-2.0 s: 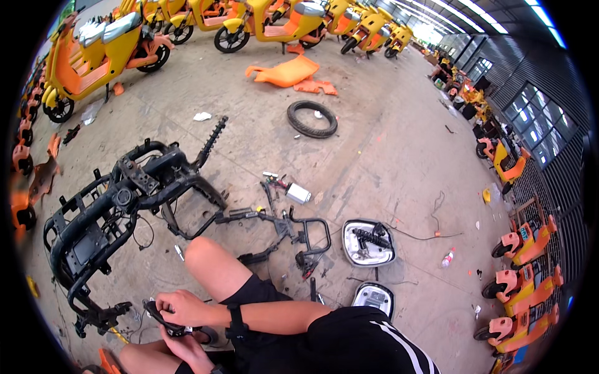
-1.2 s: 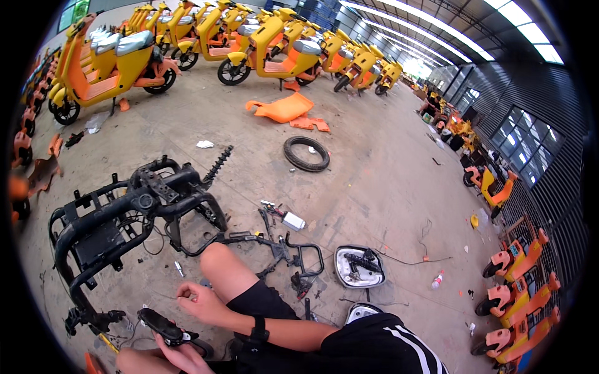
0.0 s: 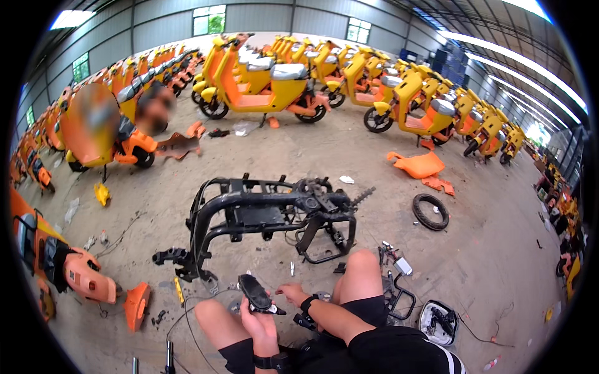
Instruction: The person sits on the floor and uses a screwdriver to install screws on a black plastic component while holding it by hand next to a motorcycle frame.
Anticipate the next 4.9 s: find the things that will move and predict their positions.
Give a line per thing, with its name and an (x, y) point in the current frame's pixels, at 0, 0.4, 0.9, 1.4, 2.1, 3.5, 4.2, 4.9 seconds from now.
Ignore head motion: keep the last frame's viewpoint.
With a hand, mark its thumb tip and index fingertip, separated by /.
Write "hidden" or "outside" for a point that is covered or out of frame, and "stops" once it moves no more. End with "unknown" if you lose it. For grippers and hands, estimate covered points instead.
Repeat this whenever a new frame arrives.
black oval plastic component with metal bracket: (255, 293) (242, 291) (243, 293) (247, 290) (269, 289) (274, 293) (263, 292) (262, 295)
red-handled screwdriver: (306, 310) (314, 325) hidden hidden (306, 273) (302, 272) (297, 274) (295, 273)
left hand: (244, 299)/(251, 289) (231, 295)/(238, 286) (232, 296)/(237, 291) (237, 294)/(243, 288) (252, 288)/(265, 279) (269, 293)/(272, 289) (263, 295)/(262, 290) (260, 295)/(259, 290)
right hand: (278, 286)/(278, 289) (301, 304)/(300, 307) (297, 322)/(298, 323) (303, 317)/(304, 319) (310, 259)/(311, 266) (323, 261)/(316, 270) (310, 268)/(302, 271) (305, 267)/(301, 262)

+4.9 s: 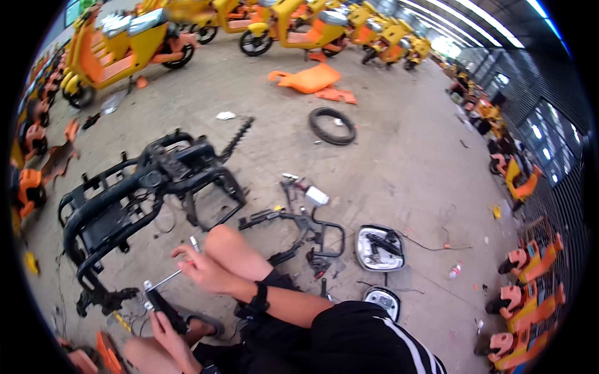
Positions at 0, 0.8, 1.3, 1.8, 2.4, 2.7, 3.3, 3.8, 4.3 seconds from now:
black oval plastic component with metal bracket: (164, 308) (172, 280) (168, 285) (165, 279) (155, 279) (160, 274) (168, 292) stops
red-handled screwdriver: (174, 275) (181, 267) (193, 250) (201, 237) (192, 237) (197, 230) (185, 256) (182, 259) (179, 259)
left hand: (160, 311)/(159, 302) (176, 285)/(166, 274) (175, 290)/(167, 281) (175, 288)/(164, 275) (168, 287)/(152, 275) (173, 282)/(156, 270) (173, 298)/(167, 289) stops
right hand: (181, 263)/(176, 256) (188, 245)/(197, 260) (203, 234)/(203, 235) (209, 223)/(202, 215) (197, 221)/(189, 220) (205, 216)/(199, 217) (192, 239)/(187, 235) (191, 241)/(184, 234) (189, 244)/(183, 235)

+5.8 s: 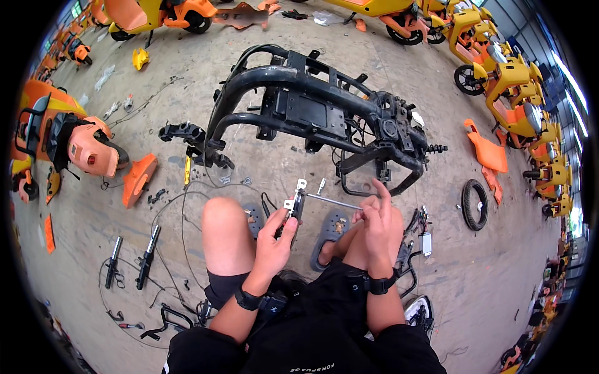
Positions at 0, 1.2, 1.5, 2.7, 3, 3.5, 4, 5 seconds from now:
black oval plastic component with metal bracket: (294, 213) (295, 216) (295, 215) (317, 214) (303, 201) (274, 205) (267, 208) (260, 215)
red-handled screwdriver: (343, 205) (341, 205) (346, 212) (358, 234) (399, 219) (348, 211) (304, 249) (316, 196)
left hand: (294, 220)/(291, 203) (293, 220)/(293, 207) (293, 221)/(293, 206) (316, 227)/(317, 209) (304, 215)/(302, 200) (271, 216)/(271, 206) (262, 221)/(263, 211) (244, 210)/(264, 205)
right hand: (367, 201)/(369, 181) (363, 200)/(358, 193) (366, 200)/(362, 194) (361, 204)/(360, 204) (386, 188)/(376, 189) (323, 189)/(317, 191) (308, 243)/(309, 244) (325, 188)/(325, 194)

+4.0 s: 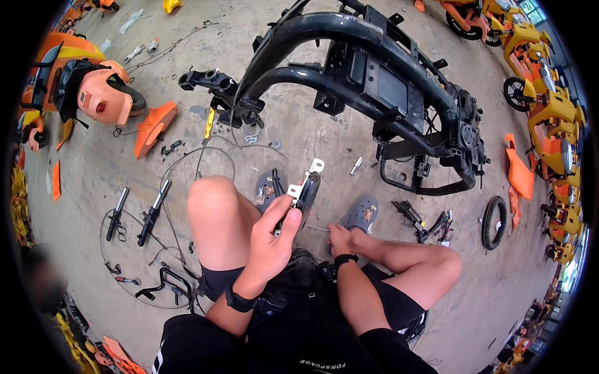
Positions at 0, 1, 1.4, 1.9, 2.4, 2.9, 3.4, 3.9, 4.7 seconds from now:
black oval plastic component with metal bracket: (305, 194) (296, 204) (305, 220) (300, 208) (301, 206) (300, 208) (260, 219) (259, 234) (265, 256)
red-handled screwdriver: (324, 229) (357, 181) (399, 199) (368, 195) (369, 229) (364, 231) (337, 227) (327, 232) (333, 223)
left hand: (297, 212)/(298, 195) (278, 195)/(303, 191) (280, 201)/(320, 194) (277, 192)/(306, 180) (275, 187)/(311, 182) (273, 189)/(308, 181) (252, 234)/(254, 184) (248, 262)/(244, 196) (272, 290)/(239, 224)
right hand: (329, 224)/(330, 224) (369, 175)/(366, 181) (421, 201)/(410, 202) (390, 197)/(379, 195) (405, 204)/(392, 228) (391, 209)/(387, 230) (350, 230)/(349, 225) (335, 238)/(332, 236) (368, 223)/(356, 206)

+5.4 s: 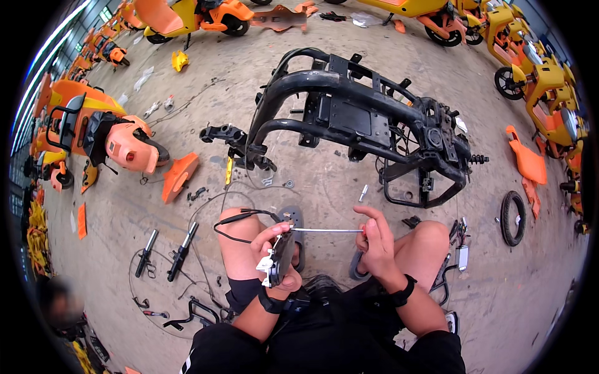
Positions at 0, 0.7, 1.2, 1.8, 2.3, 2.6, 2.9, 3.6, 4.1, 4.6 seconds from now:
left hand: (289, 284)/(262, 238) (282, 284)/(258, 237) (279, 286)/(260, 234) (282, 280)/(267, 231) (282, 280)/(267, 230) (281, 280)/(265, 230) (280, 280)/(268, 229) (280, 276)/(266, 227) (277, 274)/(260, 225) (273, 273)/(252, 223)
right hand: (366, 224)/(359, 208) (365, 230)/(371, 202) (361, 231)/(367, 199) (360, 231)/(363, 201) (364, 228)/(367, 199) (361, 230)/(362, 204) stops

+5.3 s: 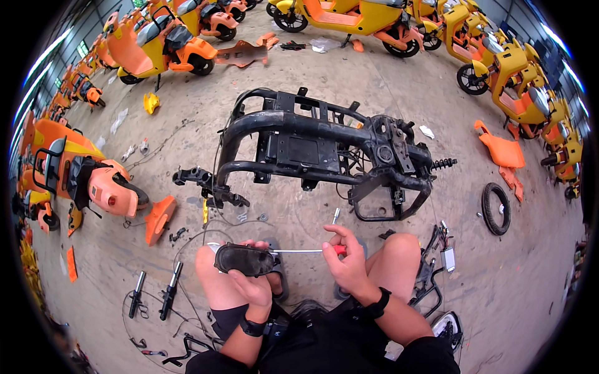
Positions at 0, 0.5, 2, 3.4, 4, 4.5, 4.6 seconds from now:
black oval plastic component with metal bracket: (244, 260) (251, 253) (262, 257) (271, 256) (266, 253) (273, 250) (279, 247)
red-handled screwdriver: (310, 251) (318, 249) (330, 257) (326, 254) (524, 320) hidden hidden
left hand: (229, 272)/(235, 239) (230, 256)/(238, 235) (278, 252)/(273, 242) (281, 251)/(280, 246) (274, 247)/(273, 242) (281, 244)/(280, 241) (287, 242)/(287, 240)
right hand: (324, 246)/(325, 227) (331, 243)/(333, 225) (335, 240)/(333, 233) (325, 240)/(327, 239) (533, 304)/(534, 303) unknown

